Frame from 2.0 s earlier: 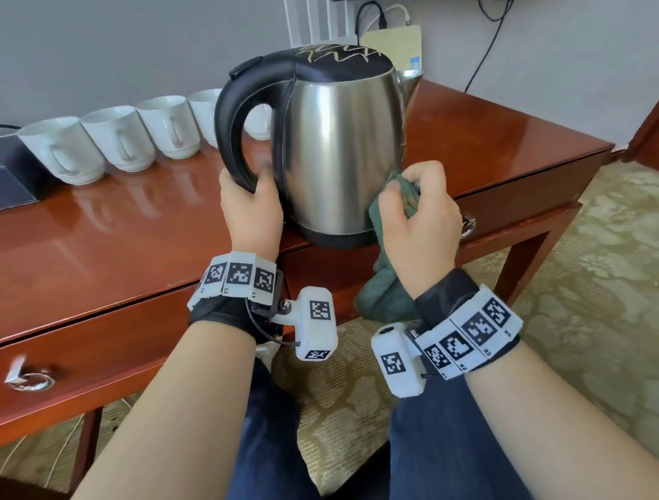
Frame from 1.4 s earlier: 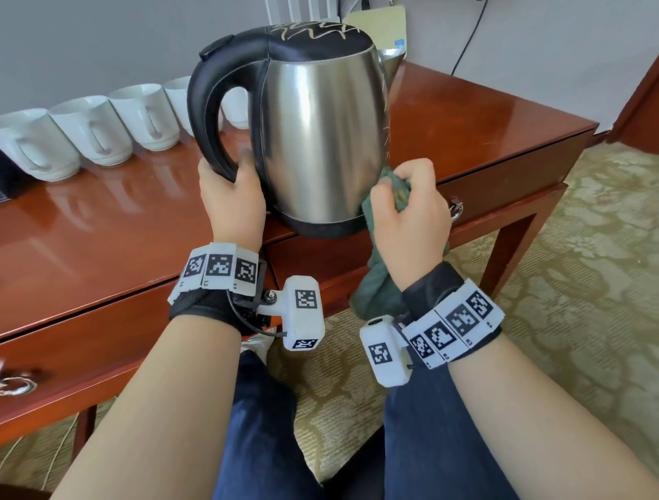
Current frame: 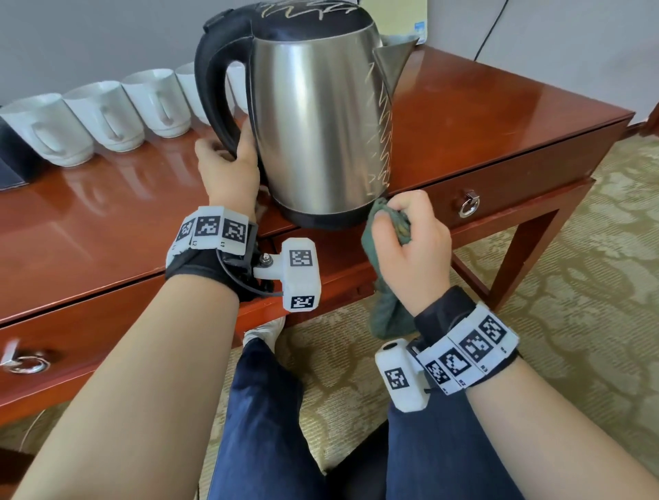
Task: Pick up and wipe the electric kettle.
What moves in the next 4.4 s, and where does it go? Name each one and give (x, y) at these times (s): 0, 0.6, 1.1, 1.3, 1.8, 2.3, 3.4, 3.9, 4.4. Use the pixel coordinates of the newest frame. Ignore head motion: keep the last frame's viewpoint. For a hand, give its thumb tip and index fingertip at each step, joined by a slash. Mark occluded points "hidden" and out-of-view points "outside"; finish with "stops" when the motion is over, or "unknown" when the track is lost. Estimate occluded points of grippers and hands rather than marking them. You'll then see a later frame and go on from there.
green cleaning cloth: (388, 273) (399, 266) (367, 256) (356, 268) (358, 255) (361, 239) (354, 227) (358, 205) (355, 209)
left hand: (249, 116)/(236, 139) (240, 64)/(294, 90) (239, 54)/(287, 66) (241, 57)/(289, 70) unknown
right hand: (380, 213)/(387, 214) (396, 198)/(403, 200) (344, 198)/(346, 188) (341, 195)/(344, 181) (355, 183)/(357, 172) (365, 153)/(364, 149) (362, 140)/(365, 140) (371, 104)/(372, 104) (362, 101)/(368, 103)

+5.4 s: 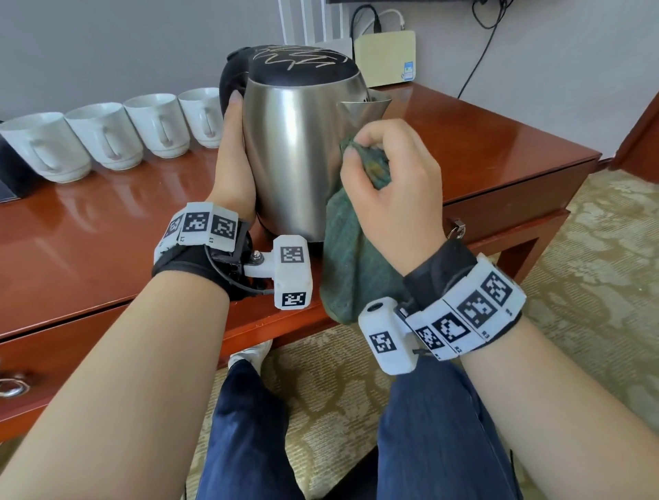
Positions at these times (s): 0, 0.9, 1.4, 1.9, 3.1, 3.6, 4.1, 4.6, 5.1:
stainless steel electric kettle with black handle: (305, 144) (307, 143) (307, 144) (308, 145) (294, 145) (297, 143) (289, 152) stops
green cleaning cloth: (354, 242) (354, 287) (357, 291) (348, 301) (320, 315) (352, 296) (348, 279) (321, 279) (310, 280)
right hand: (357, 154)/(360, 153) (342, 235)/(348, 232) (357, 234)/(363, 230) (344, 245)/(350, 239) (299, 249)/(304, 247) (340, 227)/(347, 225) (350, 211)/(353, 206) (312, 209)/(312, 190) (295, 210)/(293, 202)

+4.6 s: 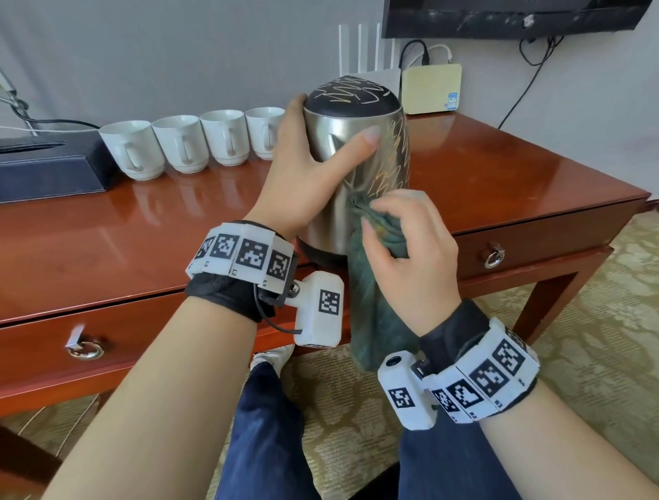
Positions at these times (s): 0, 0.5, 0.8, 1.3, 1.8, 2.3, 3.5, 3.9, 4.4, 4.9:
green cleaning cloth: (374, 283) (362, 284) (363, 295) (363, 309) (382, 319) (374, 307) (373, 305) (370, 288) (370, 276) (363, 264)
left hand: (374, 129)/(336, 98) (374, 126)/(327, 98) (374, 124)/(327, 98) (374, 124)/(329, 99) (372, 125)/(330, 98) (364, 128)/(328, 93) (347, 127)/(322, 99) (345, 127)/(322, 97) (342, 126)/(317, 98) (345, 125)/(324, 99)
right hand: (371, 220)/(374, 203) (355, 220)/(353, 213) (355, 228)/(352, 227) (351, 239)/(349, 237) (364, 250)/(366, 260) (375, 235)/(380, 247) (366, 252)/(373, 251) (383, 229)/(386, 224) (393, 214)/(393, 207) (359, 202)/(357, 189)

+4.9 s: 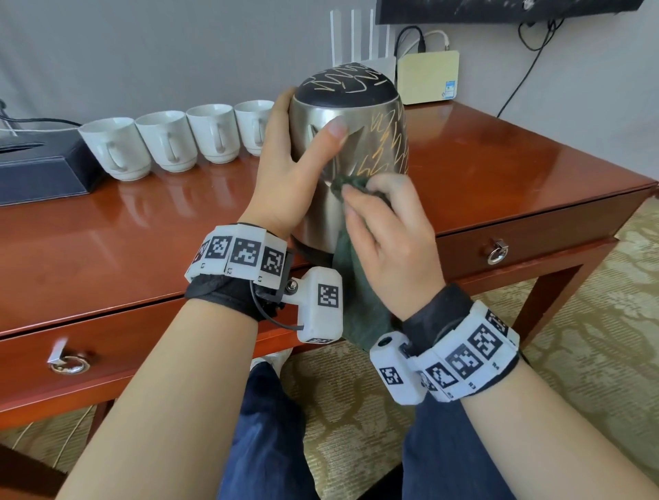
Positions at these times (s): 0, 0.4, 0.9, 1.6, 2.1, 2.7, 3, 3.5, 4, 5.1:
green cleaning cloth: (360, 268) (363, 278) (368, 264) (373, 220) (374, 213) (373, 275) (381, 273) (377, 289) (354, 324) (363, 286)
left hand: (338, 118)/(314, 90) (338, 119)/(311, 88) (339, 118)/(313, 86) (339, 121)/(312, 91) (340, 120)/(314, 91) (318, 119)/(296, 91) (366, 124)/(314, 98) (324, 112)/(298, 105) (319, 114)/(306, 111) (321, 114)/(305, 108)
right hand: (355, 202)/(352, 188) (363, 208)/(359, 204) (376, 195)/(370, 192) (387, 130)/(380, 116) (389, 134)/(382, 127) (382, 206)/(377, 202) (394, 206)/(390, 201) (383, 237)/(380, 226) (346, 269)/(339, 252) (371, 229)/(367, 224)

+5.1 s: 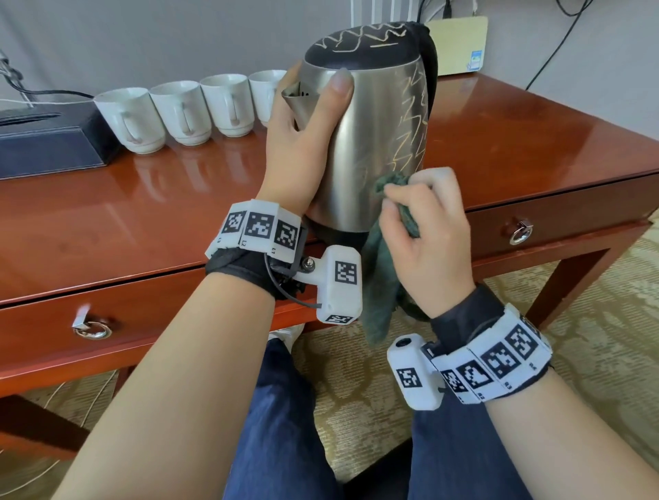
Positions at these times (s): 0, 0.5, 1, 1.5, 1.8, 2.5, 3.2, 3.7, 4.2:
green cleaning cloth: (382, 260) (382, 227) (383, 219) (392, 215) (390, 275) (426, 248) (395, 228) (396, 234) (400, 203)
left hand: (345, 72)/(325, 69) (356, 77)/(320, 69) (354, 75)/(321, 69) (344, 86)/(333, 85) (343, 83)/(333, 80) (342, 85)/(341, 83) stops
right hand: (392, 200)/(388, 196) (404, 161)/(397, 156) (406, 140)/(406, 133) (405, 141)/(403, 128) (390, 214)/(386, 204) (436, 185)/(433, 168) (419, 162)/(416, 158) (408, 177)/(416, 152) (427, 125)/(428, 106)

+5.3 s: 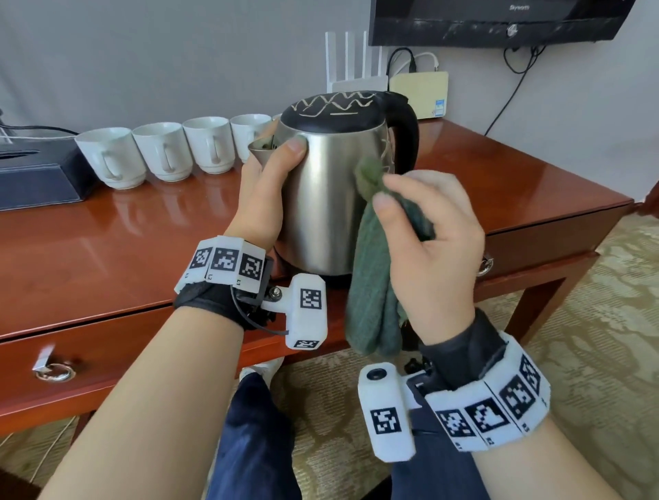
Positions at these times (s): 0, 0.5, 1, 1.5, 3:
green cleaning cloth: (378, 260) (388, 263) (393, 293) (403, 295) (405, 325)
left hand: (306, 142)/(311, 136) (297, 133)/(295, 133) (400, 268)/(387, 264) (382, 243)/(375, 250) (344, 175)/(232, 147)
right hand: (385, 197)/(383, 179) (406, 204)/(417, 184) (423, 235)/(423, 223) (452, 258)/(490, 246) (422, 236)/(420, 257)

